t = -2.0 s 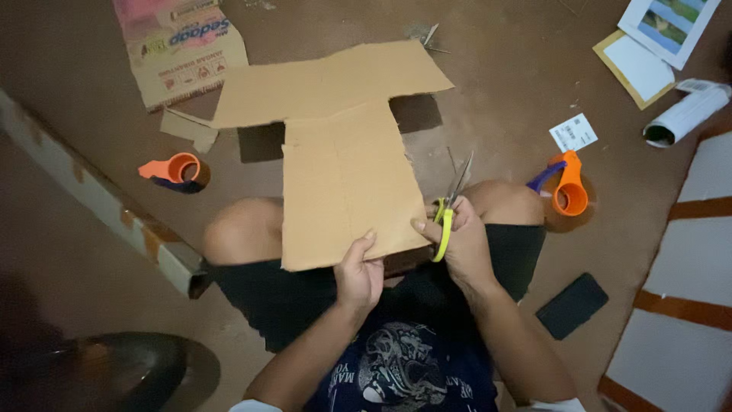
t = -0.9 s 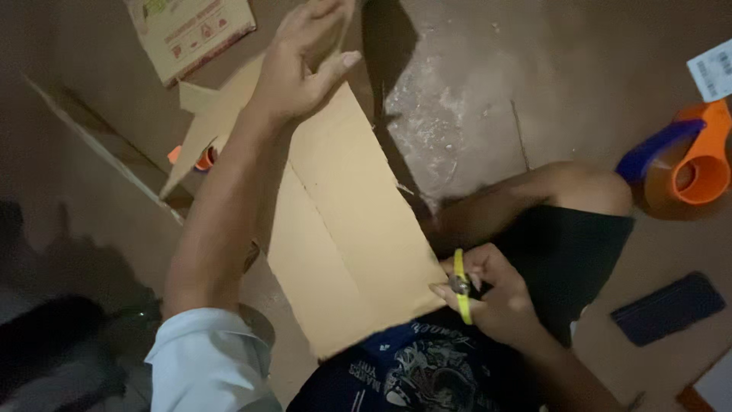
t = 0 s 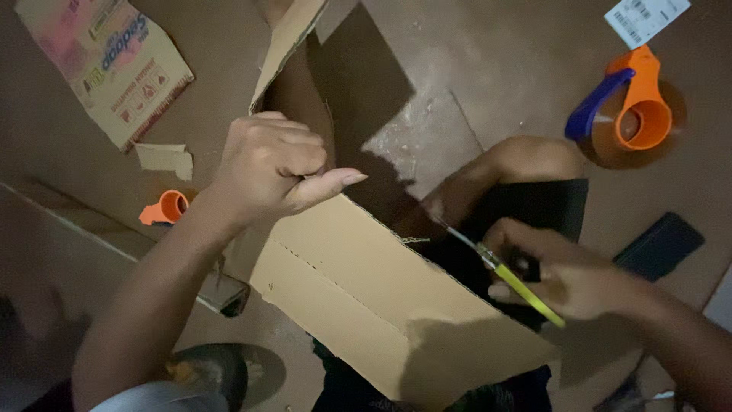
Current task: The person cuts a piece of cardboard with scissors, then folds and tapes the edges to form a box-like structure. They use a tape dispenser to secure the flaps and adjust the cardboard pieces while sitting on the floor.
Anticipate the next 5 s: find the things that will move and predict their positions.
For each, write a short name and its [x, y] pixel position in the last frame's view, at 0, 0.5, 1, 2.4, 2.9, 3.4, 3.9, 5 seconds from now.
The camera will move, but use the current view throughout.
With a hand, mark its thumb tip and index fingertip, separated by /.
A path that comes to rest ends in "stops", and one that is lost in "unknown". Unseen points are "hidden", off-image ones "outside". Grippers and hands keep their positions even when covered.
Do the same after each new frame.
T-shaped brown cardboard sheet: [332, 252] [325, 252] [321, 251] [332, 251] [342, 278] [343, 269] [342, 271] [337, 258]
yellow-handled scissors: [498, 265] [469, 290] [461, 291] [480, 301] [471, 304] [474, 293] [486, 294] [481, 309]
left hand: [356, 174]/[290, 180] [349, 178]/[288, 191] [349, 180]/[288, 196] [361, 212]/[325, 197] [382, 243]/[371, 236] [384, 234]/[375, 228] [392, 233]/[381, 229] [359, 235]/[358, 225]
right hand: [491, 289]/[485, 262] [495, 315]/[480, 289] [484, 330]/[479, 297] [489, 317]/[479, 303] [482, 327]/[474, 315] [487, 318]/[477, 303] [505, 316]/[499, 308] [499, 340]/[498, 328]

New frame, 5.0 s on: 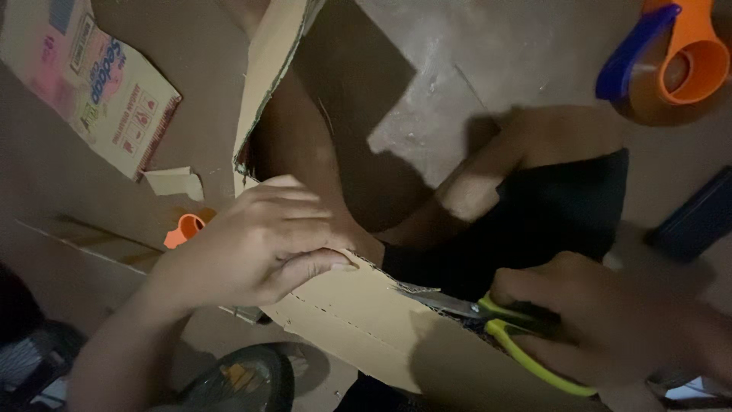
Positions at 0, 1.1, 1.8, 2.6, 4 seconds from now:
T-shaped brown cardboard sheet: [326, 298] [318, 298] [305, 277] [304, 268] [281, 245]
yellow-handled scissors: [489, 316] [483, 313] [470, 306] [456, 308] [470, 283]
left hand: [346, 270]/[344, 256] [355, 266]/[359, 257] [321, 251]/[333, 221] [328, 244]/[333, 232] [321, 217]/[316, 212]
right hand: [510, 349]/[509, 334] [505, 346]/[509, 325] [496, 343]/[489, 321] [471, 344]/[474, 317] [505, 321]/[507, 304]

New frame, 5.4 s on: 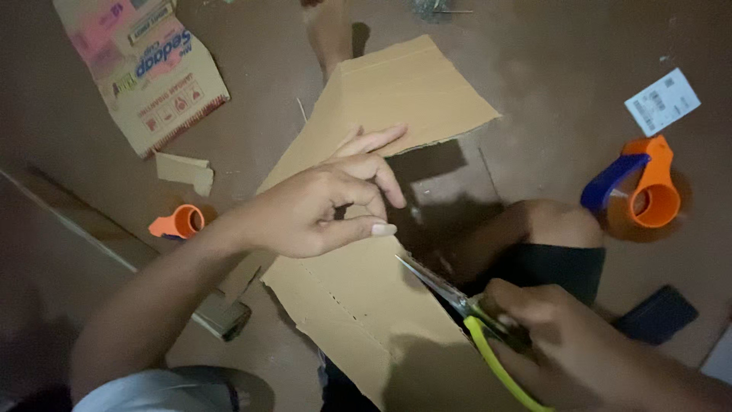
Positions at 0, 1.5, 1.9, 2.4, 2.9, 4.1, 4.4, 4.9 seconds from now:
T-shaped brown cardboard sheet: [332, 263] [330, 255] [329, 258] [336, 239] [334, 228] [320, 219] [331, 216] [336, 219]
yellow-handled scissors: [472, 315] [428, 321] [425, 317] [428, 316] [425, 300] [416, 291] stops
left hand: [383, 234]/[368, 238] [358, 214]/[358, 226] [351, 221]/[349, 229] [348, 197]/[392, 178] [312, 173]/[395, 147] [334, 151]/[357, 176] [322, 173]/[363, 132] [337, 180]/[341, 124]
right hand: [487, 311]/[483, 324] [447, 362]/[462, 354] [439, 362]/[451, 351] [441, 348]/[456, 356] [426, 339]/[464, 328] [439, 337]/[433, 310] [423, 329]/[436, 316] [420, 327]/[446, 327]

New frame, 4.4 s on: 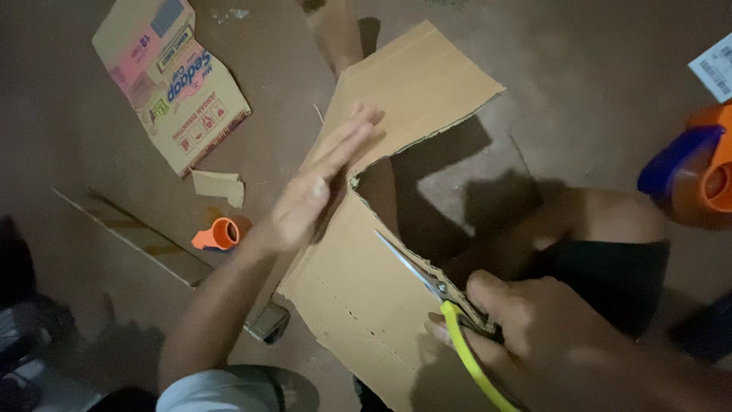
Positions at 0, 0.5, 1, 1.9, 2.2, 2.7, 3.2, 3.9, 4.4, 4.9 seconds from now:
T-shaped brown cardboard sheet: [343, 229] [352, 230] [350, 235] [347, 223] [355, 221] [360, 217] stops
yellow-handled scissors: [448, 298] [445, 299] [449, 280] [446, 285] [444, 279] [446, 271] [448, 268] [453, 250] [446, 246] [443, 245]
left hand: [327, 186]/[373, 134] [349, 189]/[351, 127] [346, 201]/[369, 159] [329, 144]/[376, 127] [343, 165]/[355, 132] [403, 292]/[337, 192] [408, 294]/[342, 199] [427, 291]/[360, 194] [424, 294]/[358, 194] [424, 298]/[359, 198]
right hand: [456, 343]/[471, 327] [452, 342]/[483, 340] [451, 318]/[483, 295] [444, 318]/[489, 305] [444, 314]/[484, 298] [436, 307]/[489, 293] [448, 302]/[487, 289] [461, 279]/[496, 272] [451, 279]/[490, 266] [454, 277]/[482, 261]

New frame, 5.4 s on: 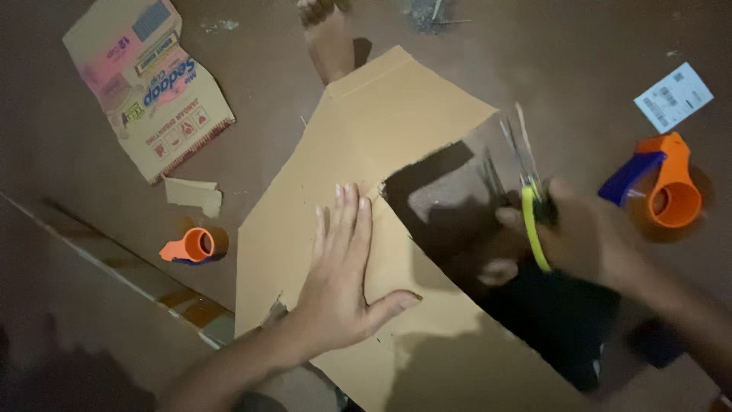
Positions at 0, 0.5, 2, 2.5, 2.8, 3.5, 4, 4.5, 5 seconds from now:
T-shaped brown cardboard sheet: [366, 240] [381, 275] [265, 246] [253, 95] [316, 71] [350, 67] [298, 84] [270, 77] [270, 77]
yellow-handled scissors: [528, 189] [565, 139] [567, 165] stops
left hand: [414, 301]/[360, 202] [377, 261]/[343, 196] [237, 194]/[249, 165] [211, 110]/[225, 102] [289, 88]/[279, 85] [366, 153]/[345, 129] [304, 143]/[292, 131] [209, 278]/[184, 290] [204, 305]/[194, 306]
right hand: [511, 220]/[546, 223] [554, 162]/[590, 152] [498, 322]/[482, 260] [400, 223]/[399, 178] [427, 191]/[429, 160] [416, 165]/[423, 132] [417, 158]/[427, 140] [427, 140]/[446, 124] [445, 146]/[463, 127]

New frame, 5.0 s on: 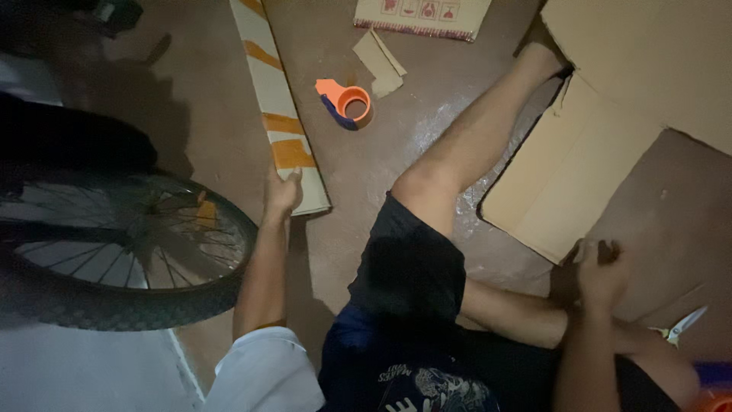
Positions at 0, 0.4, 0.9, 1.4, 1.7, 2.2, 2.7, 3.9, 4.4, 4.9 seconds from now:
T-shaped brown cardboard sheet: [618, 97] [618, 97] [618, 97] [618, 97] [618, 97] [662, 101] [666, 94] [635, 118] [623, 128] [624, 130]
long cardboard tube with orange tape: [274, 92] [293, 64] [712, 145] [668, 175] [675, 141] [627, 157] [617, 158] [586, 188] [578, 196] [576, 202]
left hand: [298, 168]/[284, 160] [314, 179]/[315, 153] [503, 254]/[505, 187] [565, 277]/[582, 252] [572, 219]/[564, 194] [555, 192]/[529, 168] [544, 198]/[528, 174] [524, 198]/[525, 196] [525, 197]/[524, 188] [521, 202]/[519, 189]
right hand: [591, 243]/[615, 242] [551, 242]/[557, 224] [577, 278]/[586, 239] [602, 282]/[610, 268] [602, 229]/[613, 230] [547, 217]/[611, 220] [564, 215]/[602, 211] [577, 232]/[599, 223] [584, 224]/[592, 224] [592, 221]/[609, 210]

